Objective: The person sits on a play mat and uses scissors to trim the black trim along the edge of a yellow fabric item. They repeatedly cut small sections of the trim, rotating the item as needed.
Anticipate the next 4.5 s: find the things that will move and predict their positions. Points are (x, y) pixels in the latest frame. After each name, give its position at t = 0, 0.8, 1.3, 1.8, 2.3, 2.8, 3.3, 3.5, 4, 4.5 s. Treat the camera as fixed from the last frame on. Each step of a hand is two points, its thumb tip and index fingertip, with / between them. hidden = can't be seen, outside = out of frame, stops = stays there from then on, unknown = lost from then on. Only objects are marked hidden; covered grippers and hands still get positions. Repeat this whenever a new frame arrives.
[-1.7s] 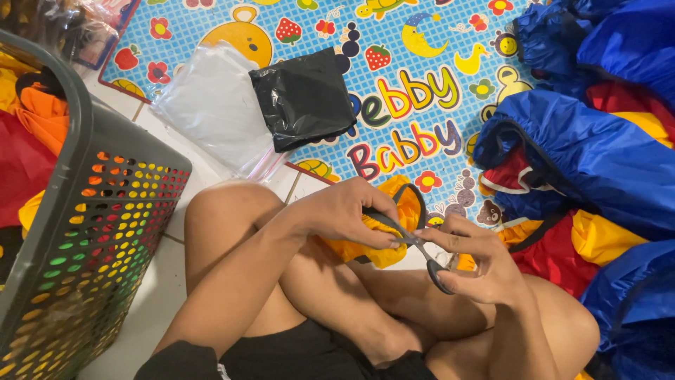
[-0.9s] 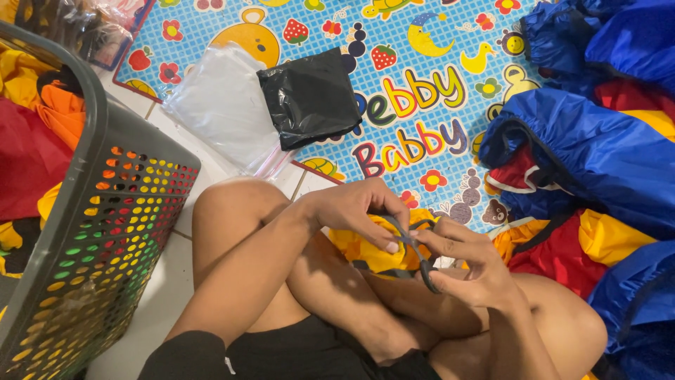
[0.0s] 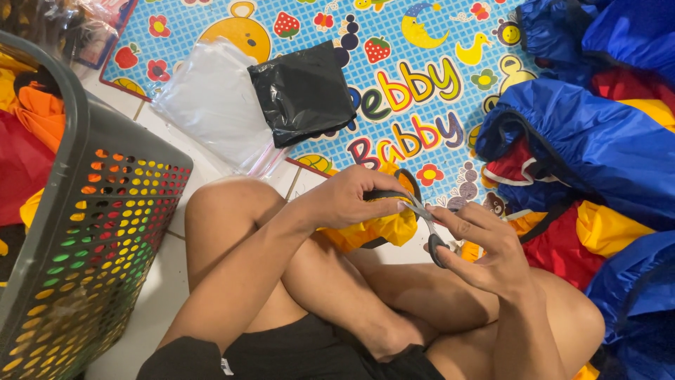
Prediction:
black-handled scissors: (430, 220) (423, 215) (456, 201) (441, 214) (455, 206) (436, 213) (445, 210) (443, 214) (435, 218) (437, 215)
yellow fabric item with black trim: (380, 214) (380, 214) (383, 210) (385, 215) (389, 207) (392, 204) (393, 195) (387, 180) (390, 212) (380, 214)
left hand: (403, 207)/(414, 202) (401, 209)/(411, 204) (403, 201)/(414, 194) (398, 186)/(412, 160) (414, 203)/(415, 160) (409, 198)/(415, 180) (407, 196)/(409, 164) (406, 195)/(408, 177) (407, 202)/(410, 190) (405, 202)/(406, 189)
right hand: (436, 246)/(431, 212) (430, 240)/(425, 206) (450, 218)/(455, 187) (438, 227)/(457, 177) (449, 226)/(465, 180) (440, 237)/(456, 182) (448, 234)/(466, 184) (447, 236)/(461, 189) (440, 240)/(452, 191) (442, 235)/(453, 191)

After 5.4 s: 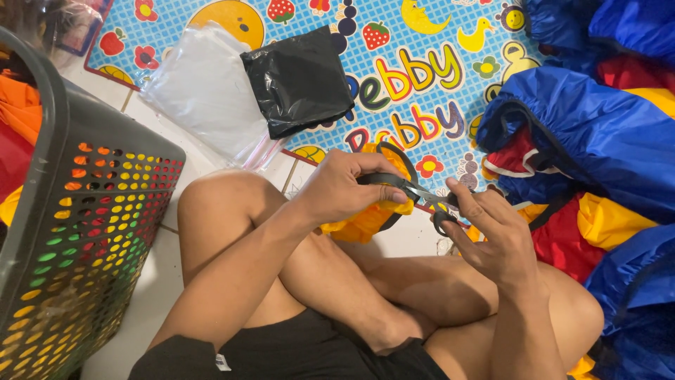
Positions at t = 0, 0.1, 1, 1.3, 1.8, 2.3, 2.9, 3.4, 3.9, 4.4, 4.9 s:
black-handled scissors: (438, 205) (444, 202) (432, 210) (428, 208) (428, 209) (430, 210) (427, 213) (424, 205) (461, 188) (425, 214) (417, 213)
yellow fabric item with black trim: (378, 203) (378, 200) (358, 134) (373, 140) (379, 154) (387, 180) (384, 203) (375, 205) (378, 199) (381, 197) (379, 193)
left hand: (405, 195)/(406, 180) (407, 197)/(407, 184) (401, 171)/(388, 174) (402, 177)/(390, 179) (402, 183)/(394, 180) (412, 191)/(407, 184) (401, 185)/(402, 182) (397, 180)/(396, 181) (399, 180)/(399, 178) (402, 194)/(400, 187) (402, 199)/(400, 192)
right hand: (445, 218)/(449, 183) (446, 218)/(454, 179) (432, 232)/(435, 195) (430, 228)/(432, 192) (429, 226)/(433, 191) (434, 232)/(433, 196) (431, 229)/(427, 197) (431, 219)/(423, 193) (446, 208)/(454, 177) (429, 235)/(426, 198) (421, 231)/(414, 198)

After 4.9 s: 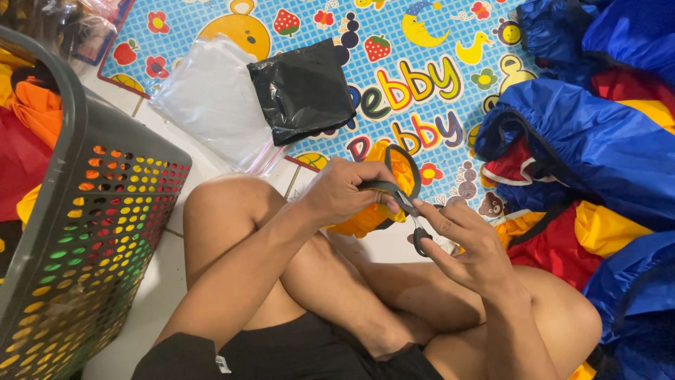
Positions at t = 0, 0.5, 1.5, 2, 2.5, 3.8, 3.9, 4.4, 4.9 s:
black-handled scissors: (417, 216) (453, 207) (428, 217) (461, 194) (447, 210) (453, 218) (451, 223) (433, 225) (422, 220)
yellow fabric item with black trim: (380, 196) (386, 195) (384, 198) (400, 200) (398, 187) (390, 205) (389, 205) (378, 203) (368, 199)
left hand: (402, 203)/(400, 196) (402, 200)/(400, 191) (403, 204)/(400, 197) (403, 198)/(407, 177) (411, 201)/(413, 165) (412, 220)/(413, 210) (412, 216)/(417, 206) (400, 202)/(404, 195) (399, 199)/(405, 194)
right hand: (421, 234)/(413, 202) (450, 225)/(448, 196) (433, 236)/(428, 203) (456, 213)/(467, 180) (445, 228)/(453, 191) (452, 241)/(459, 200) (449, 244)/(451, 202) (431, 247)/(432, 203) (422, 240)/(423, 201)

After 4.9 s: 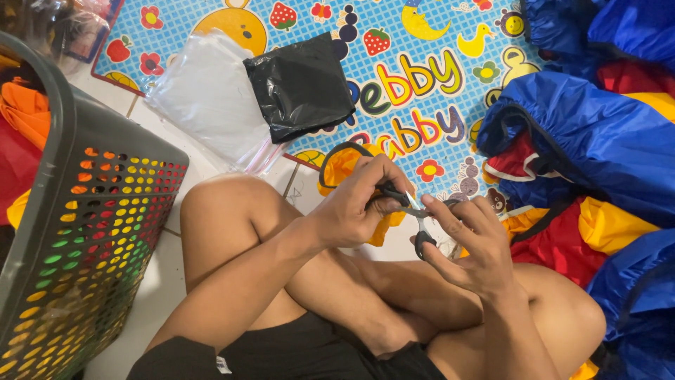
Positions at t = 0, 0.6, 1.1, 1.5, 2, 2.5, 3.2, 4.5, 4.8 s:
black-handled scissors: (422, 217) (419, 211) (419, 205) (449, 189) (445, 197) (426, 207) (444, 213) (436, 208) (437, 209)
yellow fabric item with black trim: (367, 196) (368, 200) (375, 204) (389, 212) (388, 217) (403, 170) (397, 235) (391, 218) (390, 217)
left hand: (398, 196)/(405, 191) (398, 197)/(399, 189) (392, 191)/(391, 183) (409, 193)/(409, 180) (395, 180)/(392, 173) (401, 174)/(399, 162) (408, 202)/(405, 190) (396, 176)/(399, 169) (401, 179)/(401, 176)
right hand: (423, 238)/(423, 198) (424, 229)/(419, 197) (427, 218)/(420, 193) (435, 204)/(448, 172) (428, 219)/(452, 177) (421, 229)/(431, 188) (439, 231)/(452, 191) (435, 231)/(444, 197) (436, 231)/(443, 196)

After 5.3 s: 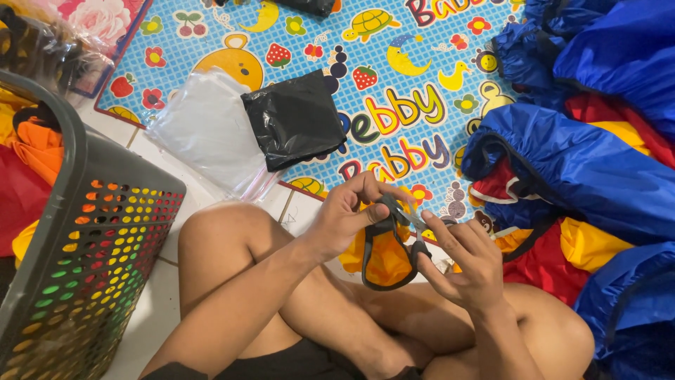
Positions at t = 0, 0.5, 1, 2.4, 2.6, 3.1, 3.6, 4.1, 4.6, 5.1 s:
black-handled scissors: (420, 228) (439, 220) (415, 236) (449, 222) (470, 216) (418, 237) (427, 242) (517, 198) (500, 194) (433, 226)
yellow fabric item with black trim: (384, 245) (383, 237) (385, 234) (385, 245) (383, 244) (382, 238) (381, 243) (382, 264) (385, 264) (390, 253)
left hand: (398, 207)/(390, 214) (391, 203)/(391, 196) (392, 204)/(392, 193) (389, 204)/(394, 194) (385, 200)/(389, 192) (384, 197)/(388, 190) (386, 197)/(391, 190) (403, 215)/(407, 214) (408, 216)/(408, 210) (402, 216)/(399, 205)
right hand: (421, 247)/(422, 215) (434, 239)/(446, 205) (413, 256)/(413, 215) (440, 229)/(449, 203) (454, 225)/(472, 193) (419, 260)/(418, 223) (417, 258)/(421, 223) (536, 216)/(503, 175) (505, 214)/(480, 177) (427, 252)/(441, 212)

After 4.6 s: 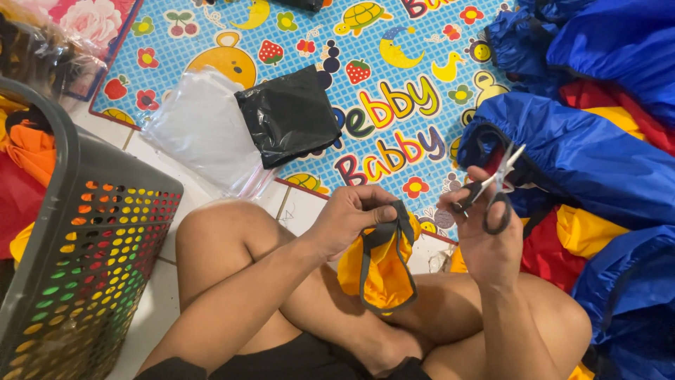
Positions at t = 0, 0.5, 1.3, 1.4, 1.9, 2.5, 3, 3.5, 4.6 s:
black-handled scissors: (494, 186) (427, 220) (415, 224) (413, 224) (429, 210) (413, 224) (414, 226) (410, 225) (406, 222)
yellow fabric item with black trim: (380, 260) (383, 249) (376, 237) (375, 240) (374, 244) (369, 244) (374, 233) stops
left hand: (401, 211)/(401, 206) (394, 211)/(391, 201) (383, 210)/(379, 204) (381, 210)/(377, 203) (381, 202)/(377, 198) (379, 201)/(379, 193) (383, 205)/(385, 193) (386, 209)/(389, 196) (384, 208)/(387, 198)
right hand: (498, 206)/(473, 169) (421, 246)/(434, 206) (418, 238)/(412, 219) (417, 238)/(410, 220) (428, 221)/(427, 202) (420, 240)/(414, 215) (417, 250)/(416, 212) (413, 244)/(411, 216) (410, 243)/(406, 216)

